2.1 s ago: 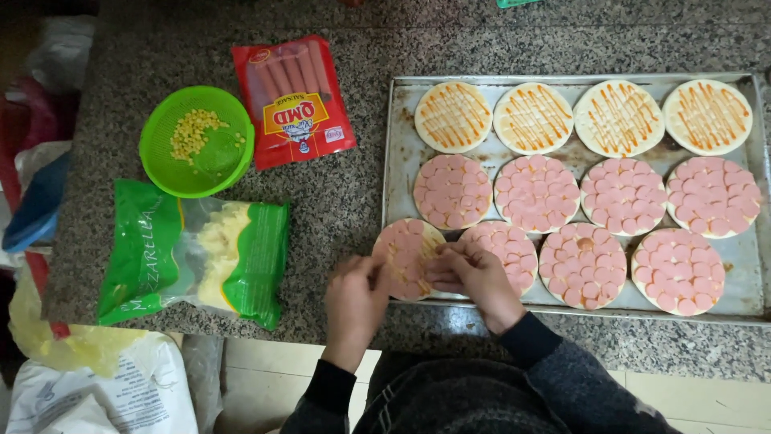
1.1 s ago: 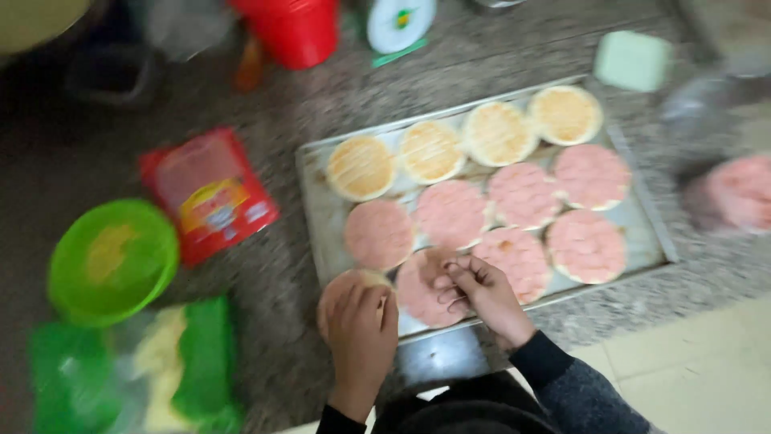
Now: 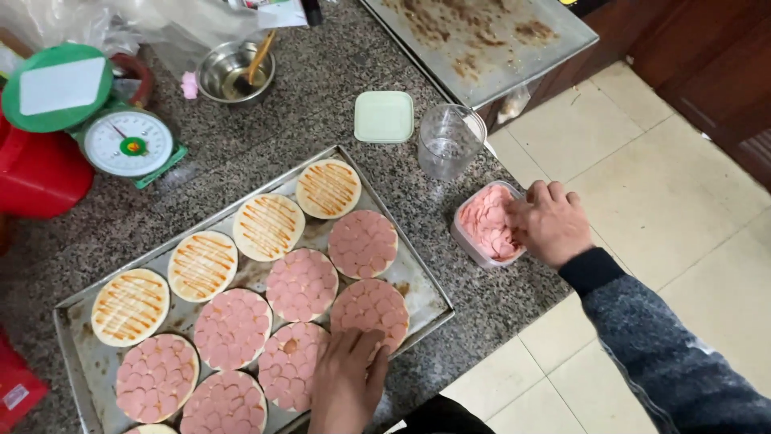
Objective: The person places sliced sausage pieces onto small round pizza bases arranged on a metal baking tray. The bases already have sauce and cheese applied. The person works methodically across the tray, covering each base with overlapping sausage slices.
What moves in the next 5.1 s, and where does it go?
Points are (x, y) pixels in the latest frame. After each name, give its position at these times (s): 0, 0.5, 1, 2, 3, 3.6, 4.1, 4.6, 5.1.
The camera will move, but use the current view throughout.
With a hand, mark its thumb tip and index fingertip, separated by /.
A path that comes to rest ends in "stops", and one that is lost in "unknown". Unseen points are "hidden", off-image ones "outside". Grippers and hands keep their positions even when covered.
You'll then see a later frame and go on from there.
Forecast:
small pinch of pink sausage slices: (511, 217) (516, 213) (374, 300) outside outside outside outside outside hidden
left hand: (384, 349)/(383, 341) (381, 352)/(381, 346) (366, 310)/(370, 298) outside outside outside outside outside outside
right hand: (509, 231)/(506, 208) (520, 213)/(518, 217) (378, 308)/(370, 311) outside outside outside outside outside (175, 426)/outside

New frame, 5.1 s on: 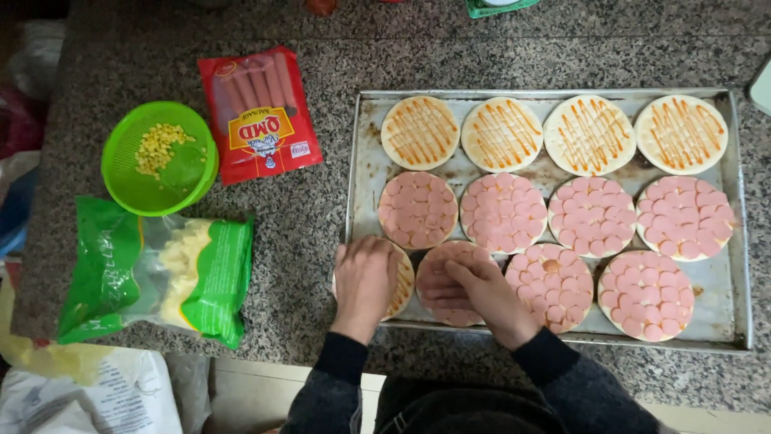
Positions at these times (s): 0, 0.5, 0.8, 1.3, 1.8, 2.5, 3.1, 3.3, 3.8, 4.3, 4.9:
handful of pink sausage slices: hidden hidden hidden hidden outside outside (581, 290) (554, 288) (495, 284) (447, 281) (462, 275)
left hand: (398, 255)/(391, 258) (392, 249)/(385, 252) (389, 244)/(381, 253) (558, 278)/(556, 273) (695, 336)/(690, 329) (722, 333)/(715, 327) (597, 306)/(618, 274) (511, 302)/(514, 283) (438, 310)/(439, 308) (390, 270)/(385, 265) (409, 260)/(398, 263)
right hand: (447, 263)/(430, 268) (452, 265)/(436, 273) (462, 259)/(447, 256) outside outside outside (578, 310)/(548, 271) (501, 306)/(488, 306) (444, 310)/(430, 297) (449, 279)/(441, 276) (462, 271)/(454, 276)

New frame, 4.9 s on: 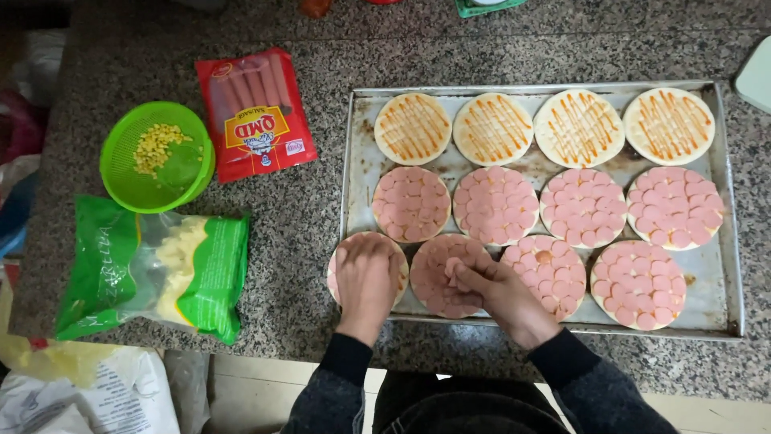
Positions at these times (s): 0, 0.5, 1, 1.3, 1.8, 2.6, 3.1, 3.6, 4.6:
handful of pink sausage slices: (454, 269) (451, 272) (440, 274) (435, 276) (428, 277) (447, 274) (439, 280) (433, 282) (424, 295)
left hand: (402, 255)/(391, 259) (398, 252)/(389, 255) (445, 274)/(439, 270) (433, 276)/(426, 282) (424, 285)/(417, 276) (405, 277)/(395, 279) (399, 262)/(390, 272) (417, 275)/(410, 278) (414, 292)/(413, 292)
right hand: (454, 265)/(446, 270) (452, 270)/(449, 267) (445, 270)/(446, 264) (437, 270)/(438, 268) (433, 271)/(430, 268) (450, 266)/(451, 266) (436, 275)/(439, 278) (437, 273)/(431, 277) (422, 288)/(425, 285)

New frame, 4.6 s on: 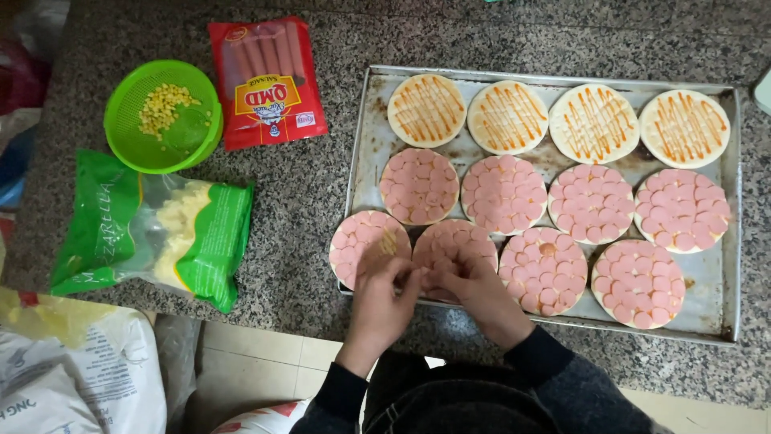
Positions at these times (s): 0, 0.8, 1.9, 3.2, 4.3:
handful of pink sausage slices: (426, 275) (442, 273) (420, 283) (417, 275) (429, 261)
left hand: (417, 271)/(415, 271) (406, 266)/(397, 271) (419, 276)/(409, 281) (415, 283)/(411, 267) (386, 234)/(381, 230)
right hand: (425, 268)/(428, 265) (433, 268)/(426, 265) (417, 275)/(411, 277) (419, 269)/(413, 276) (422, 260)/(424, 262)

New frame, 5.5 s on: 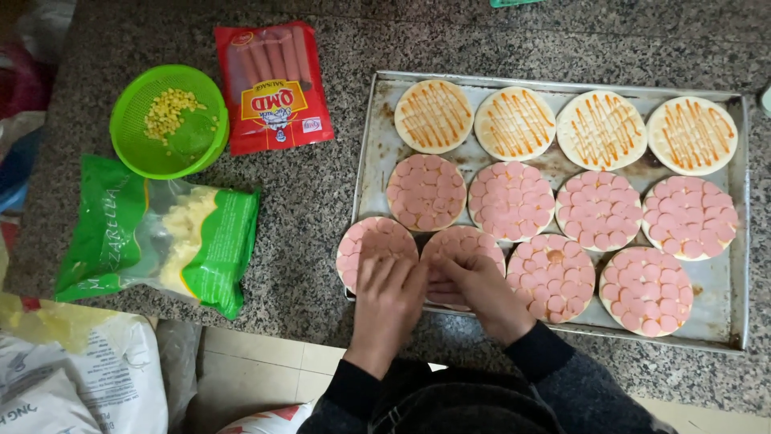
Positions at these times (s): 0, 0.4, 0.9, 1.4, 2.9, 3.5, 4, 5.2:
metal baking tray of mini pizzas: (554, 205) (554, 205) (554, 205) (554, 205) (554, 205) (554, 205) (554, 205) (534, 265)
left hand: (425, 268)/(428, 264) (402, 267)/(400, 261) (395, 256)/(389, 252) (394, 252)/(384, 241) (367, 266)/(359, 271) (531, 330)/(541, 284) (566, 312)/(565, 296) (427, 326)/(427, 323)
right hand: (426, 254)/(423, 267) (440, 252)/(438, 265) (440, 261)/(447, 262) (436, 266)/(433, 267) (438, 260)/(430, 265) (554, 233)/(506, 212) (725, 302)/(718, 287) (562, 424)/(571, 421)

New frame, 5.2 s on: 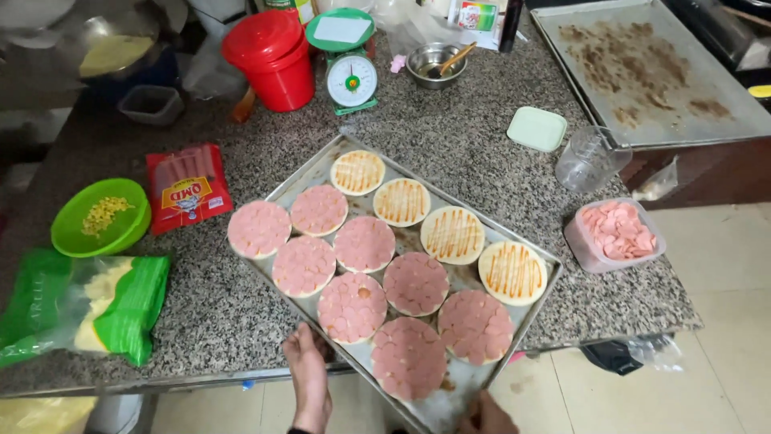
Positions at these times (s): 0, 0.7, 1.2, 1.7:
metal baking tray of mini pizzas: (395, 272) (389, 272) (385, 271) (376, 265)
right hand: (460, 417)/(470, 413) (497, 232)/(504, 227) (475, 272)/(481, 271) (481, 270)/(478, 283)

